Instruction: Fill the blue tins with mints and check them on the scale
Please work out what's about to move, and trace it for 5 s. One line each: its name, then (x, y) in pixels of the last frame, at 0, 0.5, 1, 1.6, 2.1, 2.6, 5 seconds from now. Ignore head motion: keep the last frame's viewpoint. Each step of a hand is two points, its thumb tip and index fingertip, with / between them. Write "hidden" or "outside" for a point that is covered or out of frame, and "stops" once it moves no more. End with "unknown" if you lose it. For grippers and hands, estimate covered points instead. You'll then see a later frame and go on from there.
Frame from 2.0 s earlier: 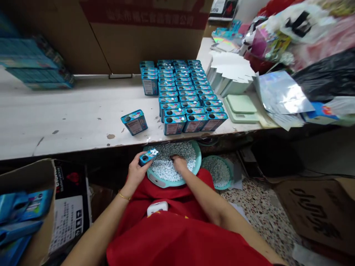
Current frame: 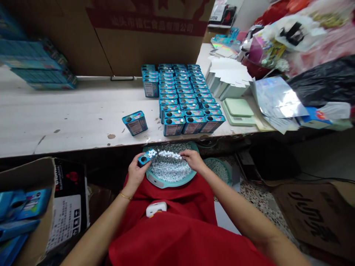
long metal scoop: (171, 155) (168, 158) (178, 152) (175, 153) (177, 154) (184, 154) (166, 173)
blue mint tin: (146, 159) (157, 160) (157, 160) (156, 159) (160, 161) (143, 141) (151, 98)
left hand: (151, 162)/(146, 154) (160, 164)/(157, 156) (159, 165)/(155, 157) (160, 165)/(155, 157) (158, 164)/(156, 156) (146, 147)/(139, 137) unknown
right hand: (182, 157)/(177, 155) (180, 157)/(176, 160) (194, 152)/(185, 151) (189, 154)/(182, 152) (191, 155)/(183, 151) (199, 156)/(191, 152) (173, 176)/(173, 177)

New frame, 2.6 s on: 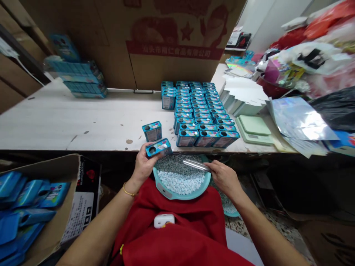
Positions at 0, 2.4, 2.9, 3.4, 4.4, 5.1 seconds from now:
long metal scoop: (196, 166) (175, 183) (179, 184) (185, 180) (178, 170) (186, 165)
blue mint tin: (158, 149) (167, 109) stops
blue mint tin: hidden (41, 207) (38, 220) (41, 226) (130, 195) (167, 170)
right hand: (211, 169)/(203, 164) (183, 187)/(182, 188) (187, 187)/(185, 188) (191, 184)/(189, 183) (179, 173)/(176, 171) (199, 166)/(192, 164)

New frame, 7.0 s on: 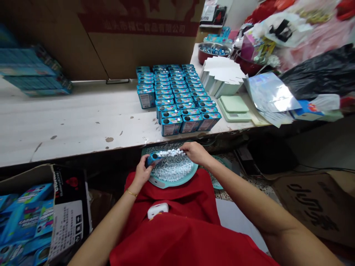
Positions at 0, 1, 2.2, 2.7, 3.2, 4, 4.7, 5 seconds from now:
long metal scoop: (172, 153) hidden (170, 152) (169, 160) (172, 156) (166, 156) (184, 156) (186, 162)
blue mint tin: (153, 159) (150, 157) (153, 158) (150, 155) (148, 156) (154, 160) (151, 158) (142, 117)
left hand: (153, 164)/(150, 156) (148, 163)/(143, 156) (152, 165)/(149, 157) (149, 163)/(144, 156) (147, 164)/(141, 156) (152, 167)/(152, 158) (144, 164)/(144, 155) (141, 121)/(136, 112)

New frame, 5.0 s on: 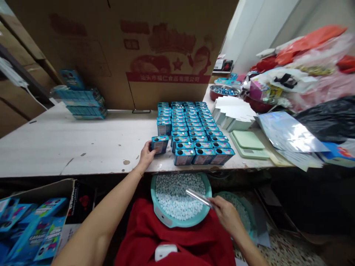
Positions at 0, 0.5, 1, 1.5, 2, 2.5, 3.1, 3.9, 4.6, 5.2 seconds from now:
long metal scoop: (199, 198) (193, 200) (187, 203) (198, 193) (184, 188) (186, 183) (182, 187) (182, 190) (182, 186) (192, 185)
blue mint tin: (160, 145) (165, 133) stops
blue mint tin: hidden (39, 214) (14, 229) (142, 258) (153, 209) (168, 191) (173, 194) (157, 188) (167, 192) (163, 192)
left hand: (158, 149)/(155, 140) (111, 168)/(106, 160) (31, 229)/(18, 222) outside/(154, 244) (153, 229)/(150, 196) (171, 204)/(164, 179) (174, 204)/(171, 182) (164, 199)/(153, 180) (171, 202)/(164, 179) (169, 202)/(158, 180)
right hand: (214, 204)/(205, 202) (197, 206)/(196, 205) (192, 208)/(191, 210) (211, 198)/(205, 197) (185, 191)/(182, 188) (198, 188)/(191, 185) (192, 186)/(190, 187) (187, 195)/(183, 192) (195, 187)/(188, 187) (207, 187)/(200, 187)

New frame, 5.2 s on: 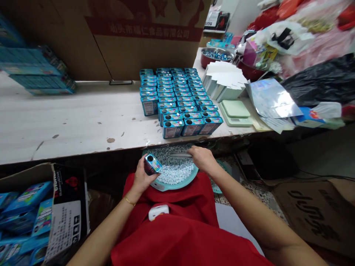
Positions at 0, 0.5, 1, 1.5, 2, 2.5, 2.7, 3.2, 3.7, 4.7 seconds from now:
long metal scoop: (180, 155) (167, 163) (170, 157) (168, 157) (170, 157) (171, 157) (167, 158) (165, 159) (174, 161) (176, 165)
blue mint tin: (153, 164) (145, 164) (157, 165) (158, 165) (151, 167) (152, 165) (156, 166) (157, 167) (165, 171) (147, 115)
left hand: (159, 173)/(147, 154) (153, 171)/(141, 156) (162, 172)/(153, 154) (162, 174)/(154, 156) (157, 175)/(145, 157) (157, 173)/(146, 156) (161, 173)/(152, 156) (162, 174)/(153, 158) (170, 184)/(162, 160) (154, 120)/(138, 109)
right hand: (194, 155)/(188, 156) (172, 163)/(168, 161) (184, 157)/(177, 157) (179, 157)/(176, 159) unknown

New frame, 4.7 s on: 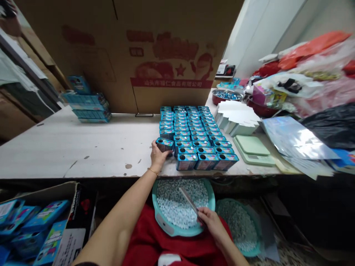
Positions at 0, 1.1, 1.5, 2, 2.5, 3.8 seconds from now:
long metal scoop: (190, 202) (185, 209) (187, 206) (196, 201) (181, 197) (186, 194)
blue mint tin: (50, 242) (42, 252) (77, 245) (135, 251) (139, 255) (171, 197)
left hand: (170, 151)/(158, 140) (42, 249)/(32, 239) (68, 246)/(72, 227) (136, 239)/(133, 226) outside/(140, 244) (169, 204)/(170, 194)
right hand: (197, 212)/(197, 214) (187, 217)/(189, 213) (191, 211)/(191, 211) (210, 202)/(205, 201) (183, 199)/(179, 197) (197, 192)/(195, 192)

